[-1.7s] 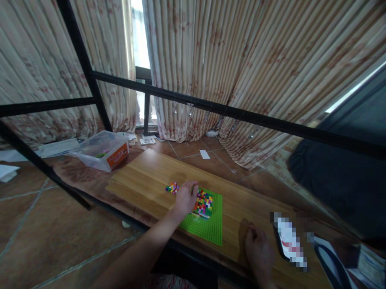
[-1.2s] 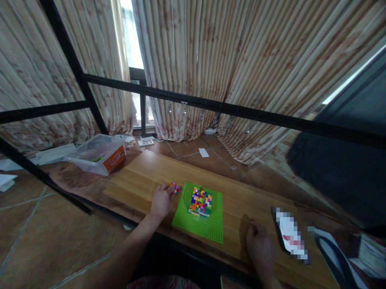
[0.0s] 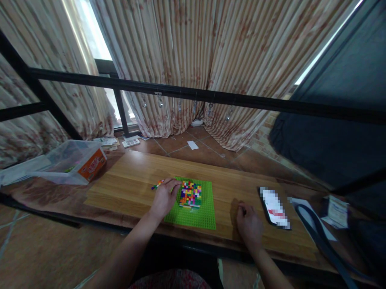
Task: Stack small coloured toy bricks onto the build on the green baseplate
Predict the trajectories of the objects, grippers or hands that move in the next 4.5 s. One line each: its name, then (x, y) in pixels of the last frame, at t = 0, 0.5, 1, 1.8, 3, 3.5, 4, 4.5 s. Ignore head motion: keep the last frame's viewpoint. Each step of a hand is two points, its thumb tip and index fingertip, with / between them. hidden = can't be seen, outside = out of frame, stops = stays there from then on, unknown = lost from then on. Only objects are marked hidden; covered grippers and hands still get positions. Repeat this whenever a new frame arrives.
dark blue toy brick: (153, 188) (153, 188) (153, 188) (153, 188) (150, 188) (152, 187) (181, 185) (184, 184)
left hand: (179, 185)/(183, 185) (188, 185)/(193, 185) (188, 184)/(191, 186) (189, 181)/(192, 181) (151, 189)/(154, 183) (151, 190)/(154, 190) (178, 187)/(180, 191) (181, 185)/(184, 188)

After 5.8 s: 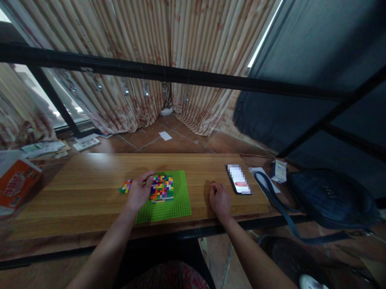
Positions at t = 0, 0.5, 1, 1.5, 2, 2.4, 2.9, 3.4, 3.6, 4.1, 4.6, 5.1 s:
green toy brick: (122, 190) (122, 190) (122, 190) (122, 190) (118, 194) (125, 197) (151, 185) (156, 182) stops
left hand: (152, 177)/(155, 173) (153, 178)/(158, 175) (149, 177)/(155, 176) (114, 202)/(121, 195) (117, 197)/(124, 191) (125, 196)/(130, 197) (149, 185)/(154, 185) (153, 183)/(156, 182) (153, 183)/(155, 182) (154, 182)/(155, 175) (153, 182)/(156, 176) (152, 182)/(154, 178)

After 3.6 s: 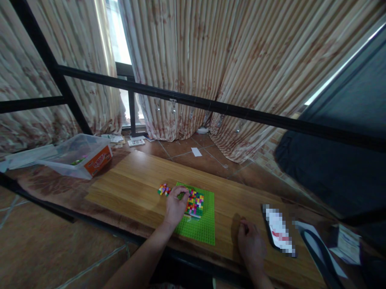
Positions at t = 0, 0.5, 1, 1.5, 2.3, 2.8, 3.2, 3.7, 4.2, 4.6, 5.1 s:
left hand: (187, 193)/(189, 193) (187, 193)/(190, 186) (187, 192)/(191, 188) (187, 192)/(189, 189) (195, 205)/(187, 193) (194, 209)/(190, 195) (194, 210)/(189, 194) (174, 212)/(174, 200) (161, 197)/(162, 192) (163, 192)/(161, 192) (161, 195)/(161, 192)
right hand: (243, 225)/(242, 222) (243, 225)/(242, 224) (243, 225)/(241, 223) (243, 225)/(241, 224) (241, 217)/(242, 217) (191, 190)/(191, 191) (191, 191)/(191, 193) (213, 191)/(210, 192) (224, 216)/(223, 216) stops

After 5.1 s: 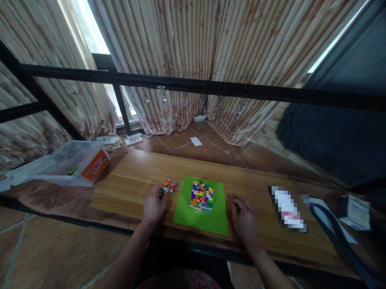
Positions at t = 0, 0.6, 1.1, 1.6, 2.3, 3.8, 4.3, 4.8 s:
white toy brick: hidden (173, 194) (173, 194) (187, 218) hidden (199, 185) stops
teal toy brick: hidden (171, 193) (177, 205) (184, 220) hidden hidden hidden hidden
left hand: (166, 192)/(165, 189) (164, 192)/(166, 188) (171, 195)/(172, 193) (185, 223)/(184, 220) (206, 276)/(201, 281) (196, 275)/(194, 278) stops
right hand: (234, 204)/(231, 203) (233, 204)/(231, 203) (234, 204)/(230, 202) (232, 213)/(227, 208) (204, 283)/(205, 283) (200, 187)/(200, 186) (197, 187)/(199, 184) (196, 187)/(198, 183)

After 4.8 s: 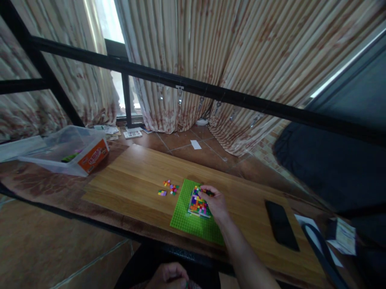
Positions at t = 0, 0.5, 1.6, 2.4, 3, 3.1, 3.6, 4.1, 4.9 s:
teal toy brick: hidden (193, 226) (201, 221) (201, 191) (201, 190) hidden hidden hidden hidden
lilac toy brick: (164, 193) (164, 193) (164, 193) (164, 193) (164, 193) (165, 192) (187, 211) (193, 232) (212, 190)
yellow toy brick: (162, 193) (162, 193) (162, 193) (162, 193) (162, 193) (162, 193) (184, 211) (189, 231) (164, 207)
green toy brick: (159, 193) (159, 193) (159, 193) (159, 193) (159, 194) (159, 194) (181, 211) (186, 231) hidden
left hand: (190, 283)/(186, 285) (191, 228)/(192, 225) (198, 218)/(198, 217) (157, 197)/(160, 188) (163, 195)/(163, 195) (163, 195)/(163, 195) (185, 217)/(184, 212) (193, 236)/(193, 239) (164, 209)/(164, 207)
right hand: (198, 191)/(200, 188) (205, 223)/(198, 220) (205, 222)/(201, 220) (202, 192)/(203, 192) (201, 192)/(203, 191) (203, 192)/(205, 188) (185, 213)/(183, 210) (193, 237)/(192, 235) (212, 191)/(211, 190)

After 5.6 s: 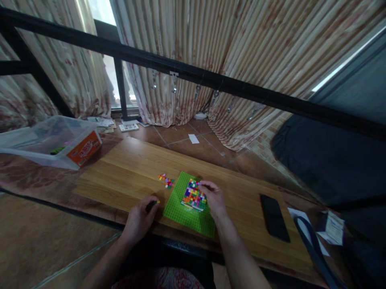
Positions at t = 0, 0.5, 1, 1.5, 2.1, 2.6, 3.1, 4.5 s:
yellow toy brick: (158, 202) (158, 202) (159, 201) (165, 204) (184, 227) (196, 232) (206, 201) (199, 183)
green toy brick: hidden hidden hidden hidden (180, 229) (187, 236) (158, 203) hidden
left hand: (158, 204)/(159, 202) (159, 205)/(160, 203) (158, 205)/(159, 202) (166, 206)/(167, 204) (188, 234)/(183, 230) (188, 238)/(184, 233) (161, 204)/(157, 203) (158, 203)/(157, 203)
right hand: (198, 185)/(200, 183) (199, 183)/(198, 183) (198, 182)/(198, 182) (205, 189)/(203, 186) (185, 229)/(184, 224) (199, 232)/(192, 224) (208, 205)/(205, 202) (198, 185)/(200, 180)

